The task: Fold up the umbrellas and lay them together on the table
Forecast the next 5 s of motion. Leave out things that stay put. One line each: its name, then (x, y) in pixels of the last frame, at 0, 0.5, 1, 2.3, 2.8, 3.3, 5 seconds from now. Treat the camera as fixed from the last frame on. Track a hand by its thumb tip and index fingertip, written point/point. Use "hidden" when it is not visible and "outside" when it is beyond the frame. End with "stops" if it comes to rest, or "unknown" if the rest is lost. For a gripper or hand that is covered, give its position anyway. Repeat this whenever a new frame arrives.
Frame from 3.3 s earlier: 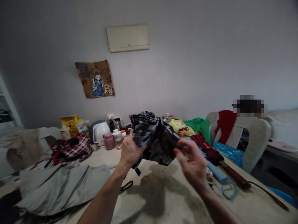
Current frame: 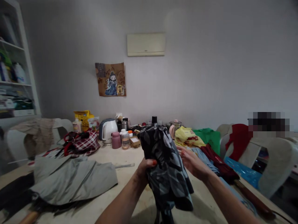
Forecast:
gray camouflage folding umbrella: (163, 168) (166, 159) (173, 159) (171, 160) (171, 162) (173, 163) (168, 159)
left hand: (156, 162)/(163, 160) (173, 162)/(171, 152) (178, 170)/(177, 164) (178, 168)/(177, 155) (174, 163)/(174, 154) (173, 167)/(178, 156) (170, 166)/(173, 163)

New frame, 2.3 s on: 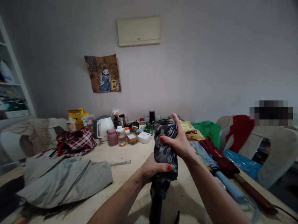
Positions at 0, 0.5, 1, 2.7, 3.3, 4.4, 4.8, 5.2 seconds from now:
gray camouflage folding umbrella: (164, 159) (164, 161) (165, 163) (161, 158) (167, 149) (167, 143) (165, 141) (165, 138)
left hand: (171, 169)/(172, 153) (166, 163)/(169, 152) (165, 168)/(173, 154) (162, 167)/(167, 162) (165, 166)/(166, 166) (164, 167)/(163, 163) (160, 162)/(159, 149) (164, 153)/(147, 135)
right hand: (161, 136)/(172, 114) (167, 138)/(170, 138) (170, 131)/(174, 135) (158, 137)/(164, 127) (167, 130)/(171, 126) (174, 132)/(164, 134) (162, 135)/(164, 130) (160, 134)/(166, 130)

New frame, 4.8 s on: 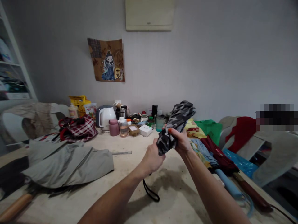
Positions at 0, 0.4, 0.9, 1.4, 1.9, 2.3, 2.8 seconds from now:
gray camouflage folding umbrella: (170, 136) (170, 132) (165, 137) (167, 137) (162, 141) (164, 142) (169, 154)
left hand: (163, 156)/(162, 143) (170, 147)/(151, 128) (164, 145)/(161, 145) (165, 147)/(156, 134) (166, 158)/(165, 152) (167, 162)/(166, 152) (169, 173)/(170, 163)
right hand: (169, 129)/(171, 124) (166, 128)/(171, 125) (161, 134)/(165, 130) (161, 130)/(168, 126) (155, 137)/(161, 130) (158, 135)/(162, 131) (195, 132)/(198, 103)

